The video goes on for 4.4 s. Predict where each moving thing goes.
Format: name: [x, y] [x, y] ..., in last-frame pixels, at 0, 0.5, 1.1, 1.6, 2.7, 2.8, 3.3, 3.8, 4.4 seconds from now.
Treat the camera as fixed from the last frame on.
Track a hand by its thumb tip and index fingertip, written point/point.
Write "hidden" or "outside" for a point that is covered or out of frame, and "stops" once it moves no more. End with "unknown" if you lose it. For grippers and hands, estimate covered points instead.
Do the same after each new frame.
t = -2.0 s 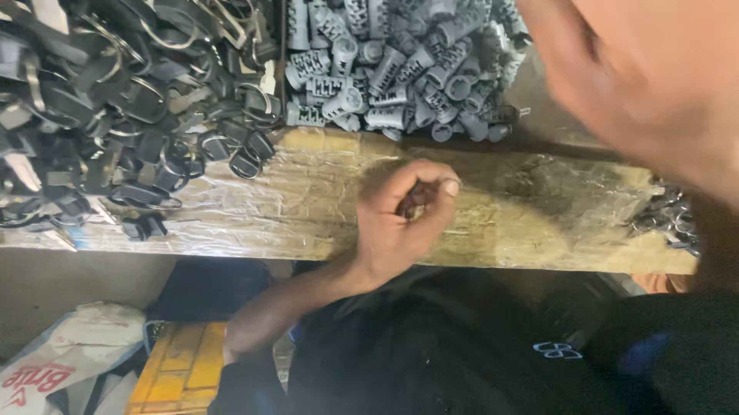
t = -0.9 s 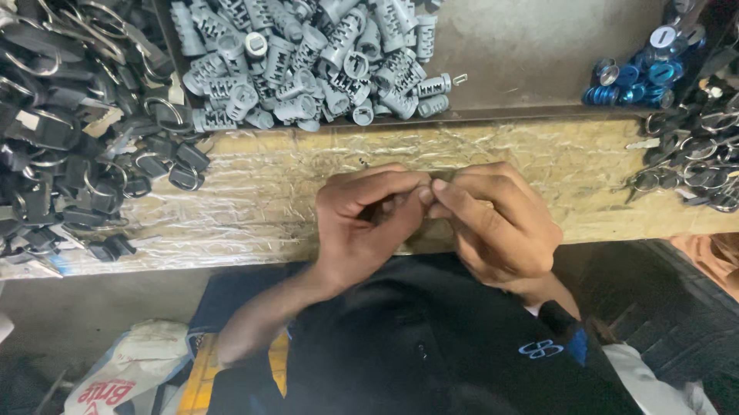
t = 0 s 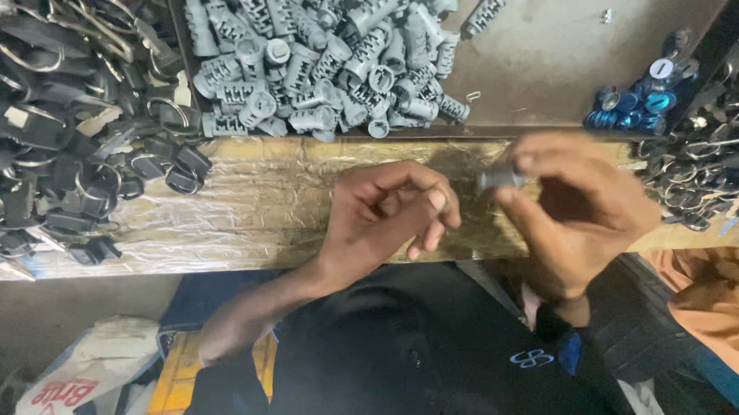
grey lock cylinder: [501, 179] [466, 210] [452, 204] [447, 235] [438, 217] [436, 222] [410, 212] [422, 212] [430, 207]
left hand: [436, 199]/[447, 208] [443, 207]/[447, 216] [438, 196]/[430, 202] [437, 238]/[437, 240] [429, 213]/[427, 198] [423, 216]/[429, 202] [410, 214]/[409, 201] [413, 207]/[421, 200] [429, 211]/[428, 197]
right hand: [486, 176]/[508, 146] [460, 212]/[474, 191] [461, 202]/[458, 181] [467, 221]/[460, 206] [461, 216]/[453, 197] [463, 218]/[455, 200] [571, 169]/[573, 159] [584, 89]/[591, 82] [531, 148]/[538, 151]

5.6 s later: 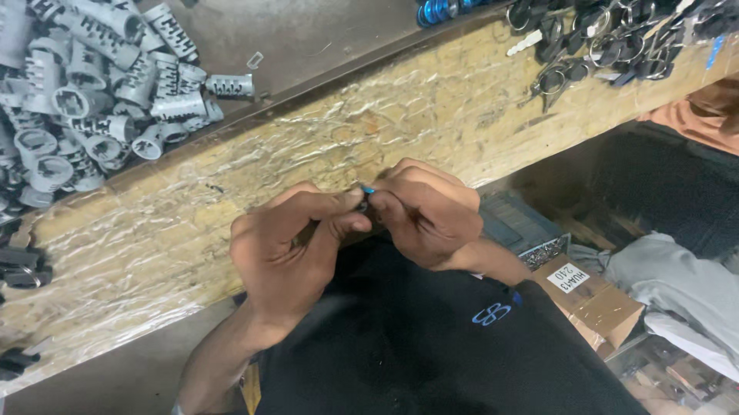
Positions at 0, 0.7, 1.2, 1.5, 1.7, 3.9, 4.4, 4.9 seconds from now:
grey lock cylinder: [364, 205] [369, 205] [320, 209] [316, 198] [313, 197] [291, 149] stops
blue metal lock cap: [368, 191] [370, 201] [323, 207] [318, 196] [315, 195] [312, 139] stops
pair of black-headed keys on a ring: hidden hidden hidden [538, 85] [534, 137] [326, 117] stops
left hand: [347, 208]/[347, 202] [382, 182]/[392, 170] [302, 219]/[321, 194] [312, 191]/[315, 184] [319, 192]/[317, 181] [332, 207]/[342, 199] [322, 176]/[318, 164] [296, 173]/[288, 164]
right hand: [374, 194]/[381, 191] [363, 214]/[373, 205] unknown

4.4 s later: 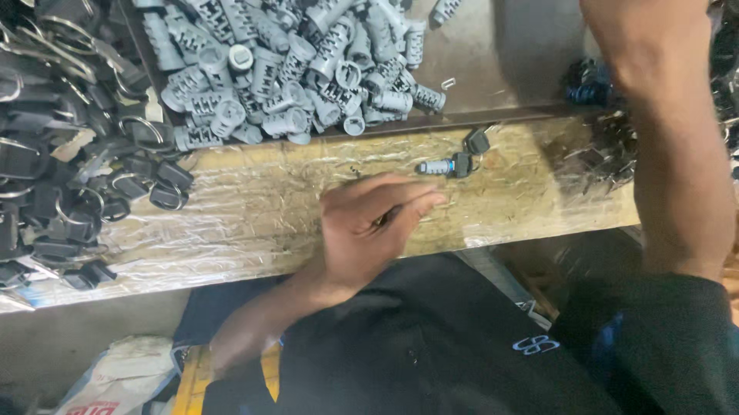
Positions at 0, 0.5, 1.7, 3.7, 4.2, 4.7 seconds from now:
left hand: [432, 194]/[434, 183] [417, 185]/[416, 176] [423, 196]/[419, 194] [421, 177]/[415, 178] [446, 193]/[458, 189] [440, 207]/[450, 203]

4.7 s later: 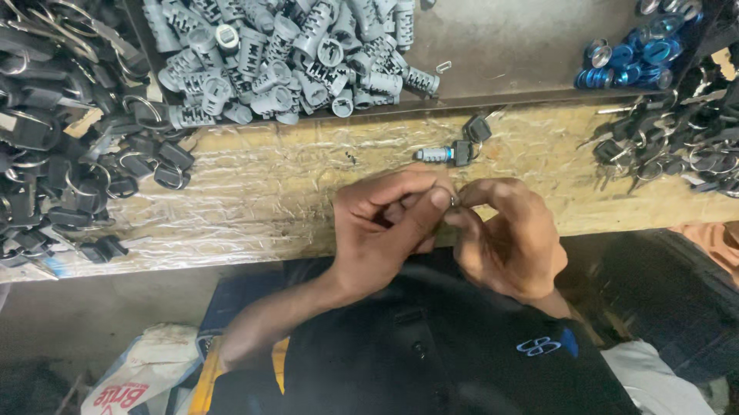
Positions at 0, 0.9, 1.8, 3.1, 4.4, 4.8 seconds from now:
grey lock cylinder: hidden hidden [445, 190] [400, 203] [455, 238] [401, 204]
blue metal lock cap: hidden hidden hidden hidden [455, 238] [405, 210]
left hand: [441, 198]/[452, 194] [413, 174]/[420, 181] [427, 185]/[424, 193] [393, 208]/[394, 192] [480, 251]/[492, 229] [401, 216]/[406, 199]
right hand: [465, 196]/[506, 184] [514, 96]/[518, 72] [460, 196]/[460, 176] [607, 29]/[617, 16] [431, 245]/[454, 242] [505, 163]/[477, 137]

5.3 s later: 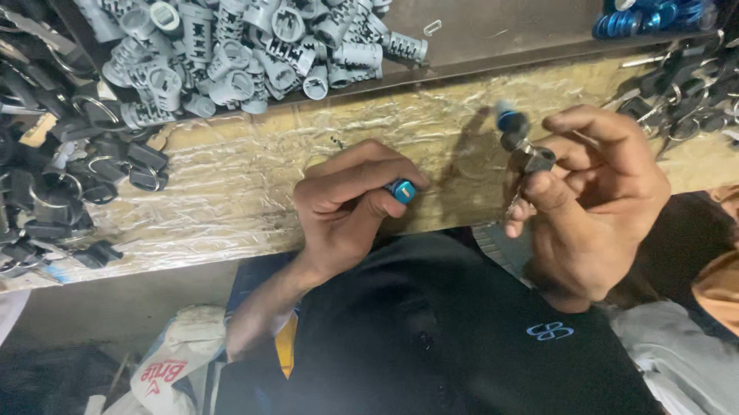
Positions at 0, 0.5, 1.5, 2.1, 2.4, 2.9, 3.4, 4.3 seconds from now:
grey lock cylinder: [503, 111] [438, 189] hidden hidden hidden hidden hidden hidden
blue metal lock cap: [507, 119] [452, 189] hidden hidden hidden hidden hidden hidden
pair of black-headed keys on a ring: [529, 150] [468, 204] hidden hidden hidden hidden hidden hidden
left hand: [410, 203]/[415, 177] [385, 188]/[403, 177] [427, 175]/[399, 199] [407, 181]/[424, 172] [384, 152]/[387, 144] [388, 148]/[388, 149] [397, 148]/[403, 153] [436, 155]/[434, 153]
right hand: [534, 176]/[544, 135] [452, 201]/[470, 203] outside [432, 179]/[432, 174] outside outside outside [461, 136]/[468, 135]

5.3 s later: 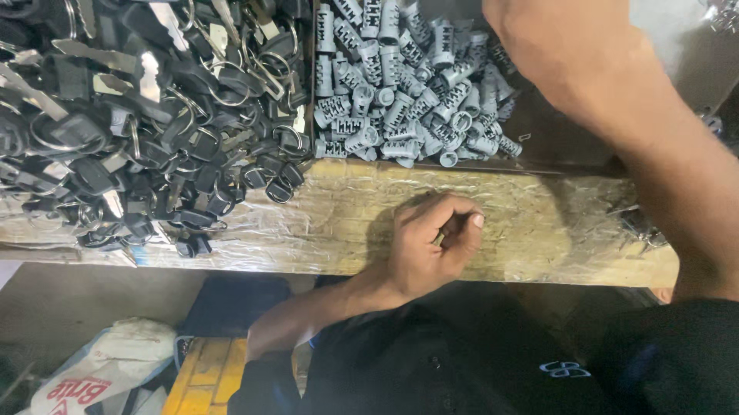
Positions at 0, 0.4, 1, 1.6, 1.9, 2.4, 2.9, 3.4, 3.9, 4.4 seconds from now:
grey lock cylinder: [508, 146] [508, 146] [508, 146] [508, 146] [508, 146] [525, 143] [508, 235] [494, 226] [493, 234] [495, 245]
left hand: [480, 214]/[475, 215] [459, 202]/[460, 206] [473, 232]/[480, 234] [473, 234]/[481, 227] [474, 233]/[483, 227] [454, 220]/[461, 226] [473, 229]/[486, 237] [473, 221]/[473, 228] [472, 224]/[463, 228] [468, 233]/[461, 238]
right hand: [504, 9]/[515, 9] [521, 96]/[527, 89] [488, 234]/[505, 238] [484, 242]/[492, 220] [485, 241]/[497, 225] [538, 147]/[551, 126] [511, 234]/[519, 217] [487, 227]/[494, 211] [489, 239]/[493, 220] [479, 245]/[504, 240]

